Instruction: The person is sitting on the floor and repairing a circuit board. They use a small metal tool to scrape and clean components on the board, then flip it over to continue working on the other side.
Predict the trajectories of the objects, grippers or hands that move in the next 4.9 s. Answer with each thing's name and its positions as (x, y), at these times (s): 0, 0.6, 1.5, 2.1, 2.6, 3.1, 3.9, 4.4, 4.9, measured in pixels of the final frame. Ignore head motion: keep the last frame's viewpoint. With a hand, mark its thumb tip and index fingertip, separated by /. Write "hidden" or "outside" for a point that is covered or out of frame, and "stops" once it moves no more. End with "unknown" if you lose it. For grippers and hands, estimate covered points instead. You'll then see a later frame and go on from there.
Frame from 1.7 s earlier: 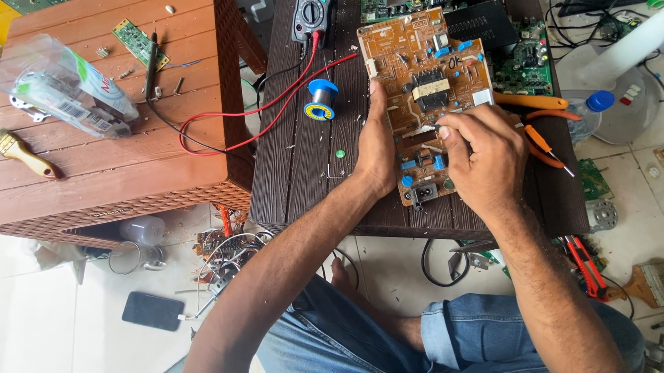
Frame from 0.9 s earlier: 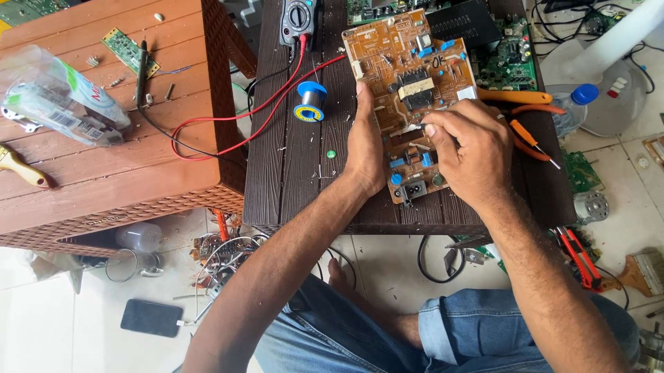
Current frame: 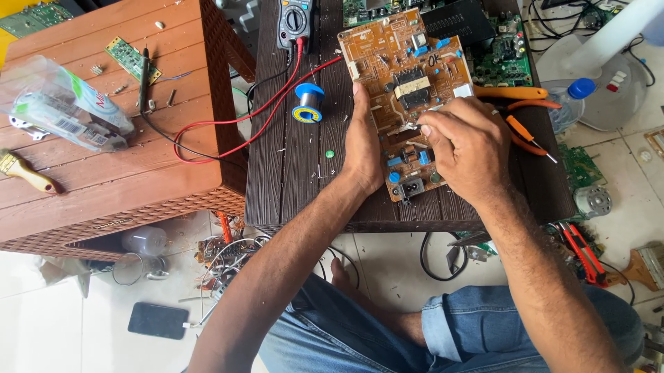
left hand: (356, 72)/(359, 77) (356, 82)/(356, 79) stops

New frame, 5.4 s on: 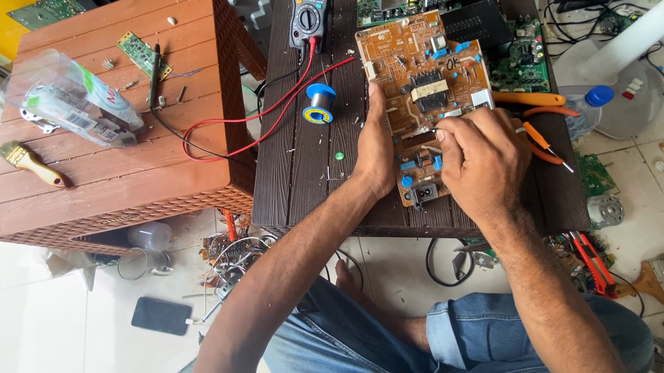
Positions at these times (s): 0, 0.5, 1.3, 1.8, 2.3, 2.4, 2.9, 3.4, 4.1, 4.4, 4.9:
small metal scraping tool: (435, 130) (433, 131) (434, 131) (432, 131) (434, 130) (434, 131) (427, 134) (430, 131) (430, 131) (425, 136) (462, 124)
left hand: (375, 83)/(372, 82) (375, 85)/(373, 81) (371, 85)/(374, 82) (371, 83)/(372, 81) (375, 82)/(374, 82) (375, 84)/(374, 82) (373, 88)/(373, 85) (375, 84)/(372, 82) (375, 86)/(376, 83) (374, 83)/(375, 83) (392, 95)/(398, 89)
right hand: (444, 128)/(441, 129) (440, 130)/(438, 131) (442, 129)/(438, 129) (441, 129)/(439, 130) (443, 127)/(441, 128) (444, 129)/(439, 129) (437, 131)/(433, 132) (439, 130)/(437, 130) (439, 129)/(436, 130) (436, 132)/(431, 133) (470, 125)/(474, 124)

